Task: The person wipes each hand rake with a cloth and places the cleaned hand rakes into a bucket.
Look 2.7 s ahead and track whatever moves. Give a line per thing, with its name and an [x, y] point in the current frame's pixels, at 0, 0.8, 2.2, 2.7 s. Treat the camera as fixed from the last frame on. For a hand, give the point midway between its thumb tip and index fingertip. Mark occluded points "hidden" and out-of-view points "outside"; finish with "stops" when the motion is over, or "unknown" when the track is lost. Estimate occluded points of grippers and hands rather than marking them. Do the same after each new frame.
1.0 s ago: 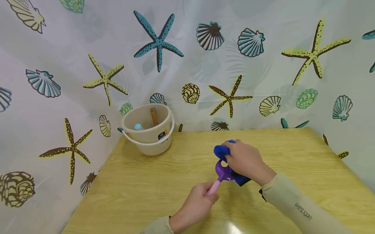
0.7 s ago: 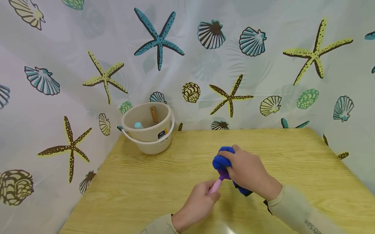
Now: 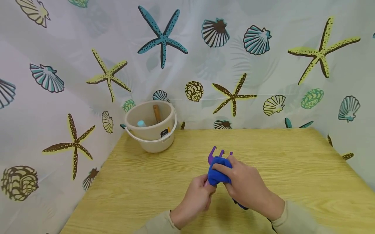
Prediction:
purple toy hand rake with pink handle: [214, 166] [189, 139] hidden hidden
blue cloth: [221, 174] [246, 161] [255, 179] hidden
left hand: [217, 182] [185, 150] [157, 121] unknown
right hand: [219, 170] [235, 153] [249, 180] unknown

